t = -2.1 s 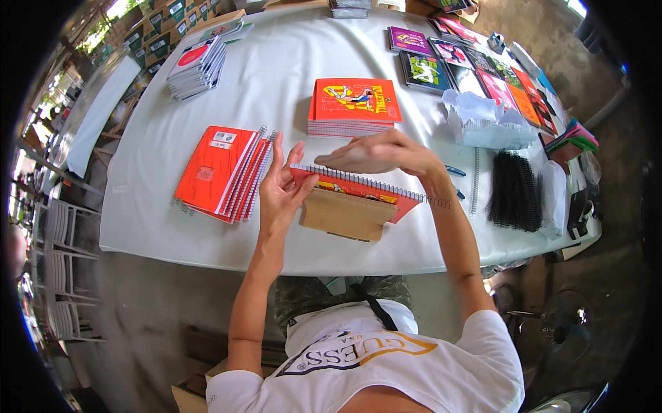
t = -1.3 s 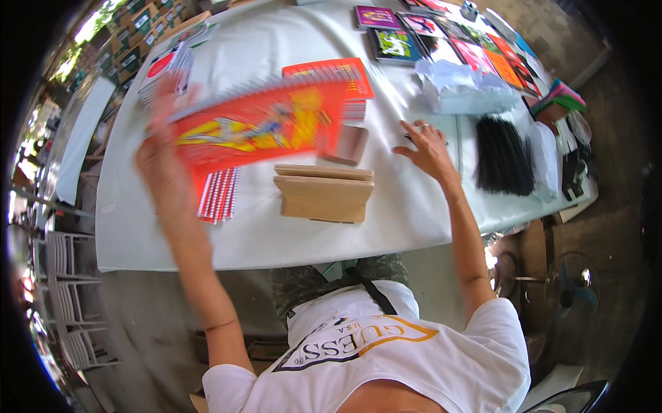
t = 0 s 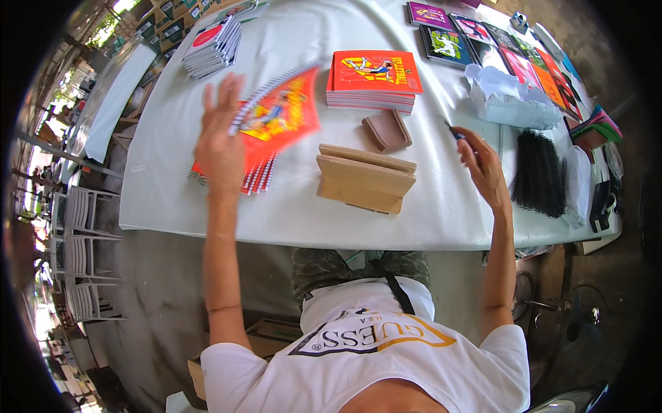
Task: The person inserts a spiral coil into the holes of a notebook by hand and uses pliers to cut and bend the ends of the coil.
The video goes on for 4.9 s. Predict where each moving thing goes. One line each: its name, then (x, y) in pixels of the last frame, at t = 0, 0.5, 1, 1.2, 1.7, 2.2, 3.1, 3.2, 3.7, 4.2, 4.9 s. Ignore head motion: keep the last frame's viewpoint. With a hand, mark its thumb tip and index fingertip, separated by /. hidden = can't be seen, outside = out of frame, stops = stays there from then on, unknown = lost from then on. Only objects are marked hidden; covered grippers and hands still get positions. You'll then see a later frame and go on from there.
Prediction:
orange volleyball notebook: (274, 114) (232, 142) stops
orange volleyball notebook: (374, 72) (374, 73) (385, 81) (406, 140) (400, 152) (374, 169) (373, 168) (374, 168) (373, 165) (368, 168) (375, 166)
blue-handled pliers: (458, 137) (475, 145) stops
brown rubber pad: (387, 131) (387, 131) (387, 131) (387, 131) (387, 131) (387, 131) (387, 131) (387, 131) (387, 131) (387, 131) (464, 155)
black spiral coil: (269, 87) (255, 145) stops
black spiral coil: (501, 150) (501, 150) (501, 150) (501, 150) (501, 150) (501, 150) (486, 174) (487, 176) (475, 182) (489, 216) (485, 175)
left hand: (234, 117)/(236, 76) (234, 194)/(232, 152) (316, 74)/(293, 51) (343, 113)/(362, 83) (346, 131)/(366, 104) (345, 176)/(319, 123) (421, 172)/(438, 143) (422, 171)/(439, 143) (424, 179)/(445, 144) (438, 198)/(450, 160) (423, 183)/(428, 108)
right hand: (458, 144)/(454, 132) (409, 82)/(421, 88) (436, 105)/(446, 107) (446, 175)/(454, 166) (440, 186)/(446, 176) (391, 207)/(421, 161) (457, 178)/(454, 166) (455, 180)/(453, 168) (459, 184)/(457, 171) (447, 154)/(443, 147) (475, 163)/(441, 150)

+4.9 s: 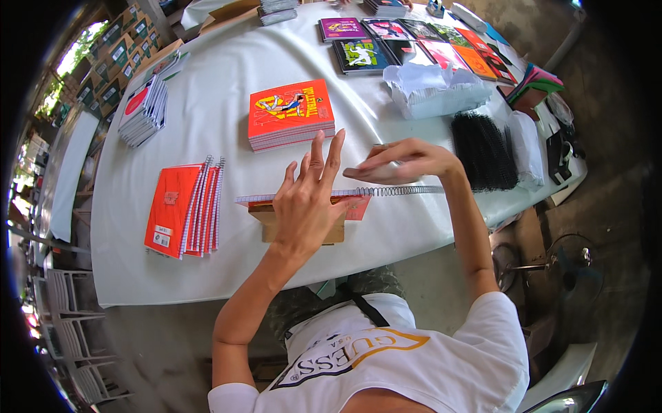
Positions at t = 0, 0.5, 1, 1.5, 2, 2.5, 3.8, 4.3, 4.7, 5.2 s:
orange volleyball notebook: (305, 202) (308, 200) (309, 202) (309, 202) (297, 203) (297, 202) (299, 189) (300, 189) (215, 171) (177, 163)
blue-handled pliers: (397, 153) (397, 153) (397, 153) (397, 153) (397, 153) (397, 153) (390, 177) (359, 242) (395, 164) (404, 155)
brown rubber pad: (381, 172) (366, 172) (357, 170) (345, 171) (305, 179) (286, 181) hidden hidden (302, 170) (302, 170)
black spiral coil: (398, 191) (399, 197) (376, 192) (358, 194) (320, 199) (289, 198) (341, 198) (345, 196) (216, 161) (133, 143)
left hand: (356, 206)/(338, 134) (344, 207)/(328, 135) (333, 207)/(308, 136) (315, 205)/(292, 139) (292, 204)/(255, 139) (270, 197)/(216, 154) (332, 228)/(329, 188) (329, 219)/(350, 190) (205, 183)/(199, 148) (120, 209)/(130, 166)
right hand: (397, 174)/(362, 170) (394, 162)/(351, 161) (363, 173)/(325, 175) (334, 182)/(312, 178) (312, 169)/(288, 170) (289, 180)/(279, 176) (386, 187)/(386, 164) (361, 256)/(353, 234) (389, 166)/(382, 154) (238, 161)/(247, 126)

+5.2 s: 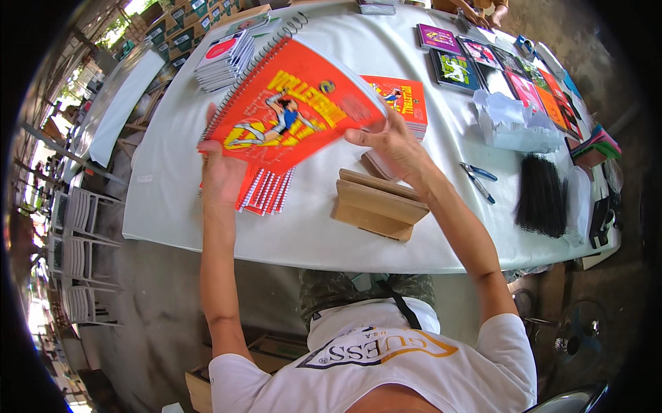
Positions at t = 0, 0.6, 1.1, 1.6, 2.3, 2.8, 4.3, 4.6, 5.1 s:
orange volleyball notebook: (288, 112) (224, 149) (242, 163) (242, 156) stops
orange volleyball notebook: (398, 99) (398, 99) (385, 99) (407, 123) (386, 188) (389, 189) (410, 195) stops
black spiral coil: (246, 74) (186, 140) (208, 158) hidden hidden hidden hidden hidden hidden
left hand: (199, 139)/(217, 101) (207, 133)/(218, 91) (226, 149)/(227, 117) (359, 101)/(356, 73) (358, 190)/(344, 128) (328, 199)/(304, 139) (422, 194)/(446, 163) (425, 195)/(448, 163) (427, 199)/(451, 170)
right hand: (344, 132)/(353, 103) (262, 205)/(235, 195) (411, 106)/(426, 115) (450, 153)/(459, 152) (421, 226)/(427, 200) (522, 164)/(526, 164) (457, 195)/(458, 186) (457, 196)/(454, 190) (459, 195)/(452, 190)

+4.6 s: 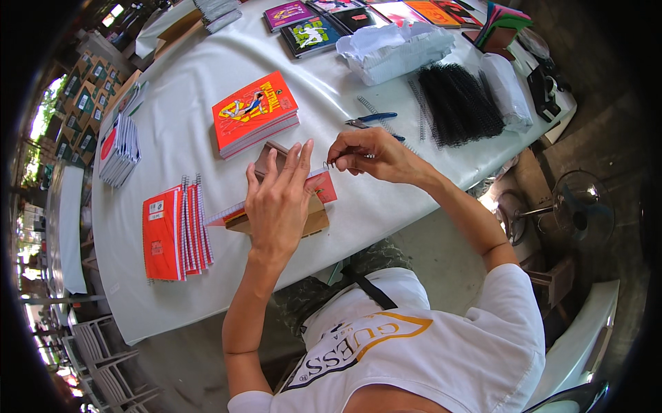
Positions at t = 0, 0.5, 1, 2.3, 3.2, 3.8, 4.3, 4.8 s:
black spiral coil: (378, 145) (368, 146) (372, 153) (351, 161) (344, 172) (364, 161) (361, 163) (377, 175)
left hand: (311, 182)/(311, 140) (314, 185)/(316, 144) (318, 192)/(323, 153) (319, 187)/(316, 148) (324, 187)/(322, 147) (321, 192)/(311, 136) (315, 188)/(309, 140) (323, 182)/(316, 146)
right hand: (337, 165)/(332, 162) (340, 163)/(329, 163) (345, 169)/(336, 168) (349, 175)/(335, 166) (337, 181)/(333, 169) (328, 190)/(326, 180) (331, 182)/(325, 171) (334, 191)/(333, 177)

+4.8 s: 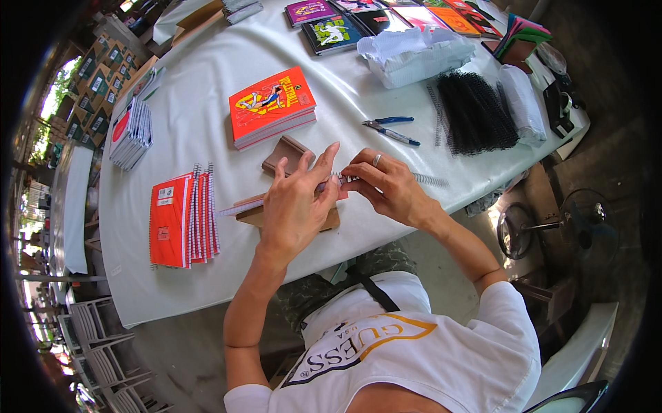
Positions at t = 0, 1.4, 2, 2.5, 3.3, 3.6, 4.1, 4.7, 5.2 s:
blue-handled pliers: (389, 128) (389, 128) (389, 128) (389, 128) (499, 126) (354, 213) (357, 212) (374, 144) (374, 144)
brown rubber pad: (287, 155) (349, 155) (340, 142) (341, 139) (341, 139) (341, 139) (341, 139) (336, 141) (342, 157)
black spiral coil: (393, 178) (367, 169) (371, 157) (394, 166) (380, 169) (380, 167) (382, 170) (389, 175) (369, 170)
left hand: (339, 181)/(334, 144) (335, 189)/(293, 125) (324, 181)/(305, 132) (321, 185)/(314, 150) (338, 187)/(340, 150) (330, 182)/(341, 145) (330, 179)/(345, 142) (344, 194)/(351, 138) (333, 188)/(295, 121)
right hand: (348, 190)/(348, 176) (386, 149)/(329, 149) (349, 151)/(334, 142) (349, 174)/(346, 161) (525, 120)/(471, 119) (374, 174)/(340, 247) (365, 174)/(369, 234) (358, 169)/(336, 141) (361, 158)/(326, 162)

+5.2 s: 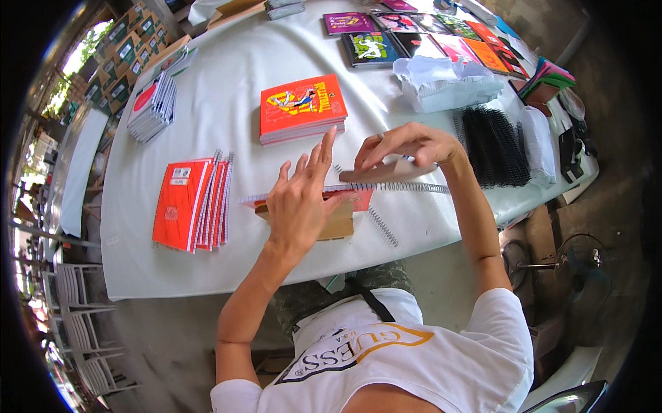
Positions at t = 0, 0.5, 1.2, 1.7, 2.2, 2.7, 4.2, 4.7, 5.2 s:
orange volleyball notebook: (308, 198) (310, 201) (306, 202) (304, 202) (308, 197) (314, 195) (303, 197) (303, 190) (284, 176)
blue-handled pliers: (405, 164) (405, 164) (405, 164) (405, 164) (405, 164) (405, 164) (366, 246) (367, 247) (366, 214)
brown rubber pad: (385, 171) (359, 176) (332, 178) (305, 184) (297, 178) (283, 176) hidden hidden (325, 156)
black spiral coil: (396, 187) (389, 191) (370, 190) (351, 193) (327, 188) (317, 182) (346, 203) (345, 192) (306, 174)
left hand: (355, 199)/(334, 129) (341, 199)/(319, 133) (322, 201)/(289, 136) (303, 202)/(262, 141) (275, 197)/(230, 165) (264, 197)/(224, 172) (326, 235)/(336, 196) (331, 224)/(331, 186) (277, 204)/(278, 167)
right hand: (393, 175)/(355, 173) (374, 169)/(335, 169) (336, 180)/(311, 175) (317, 176)/(291, 176) (292, 180)/(288, 172) (277, 180)/(274, 171) (363, 260)/(362, 224) (361, 262)/(362, 230) (365, 225)/(354, 213)

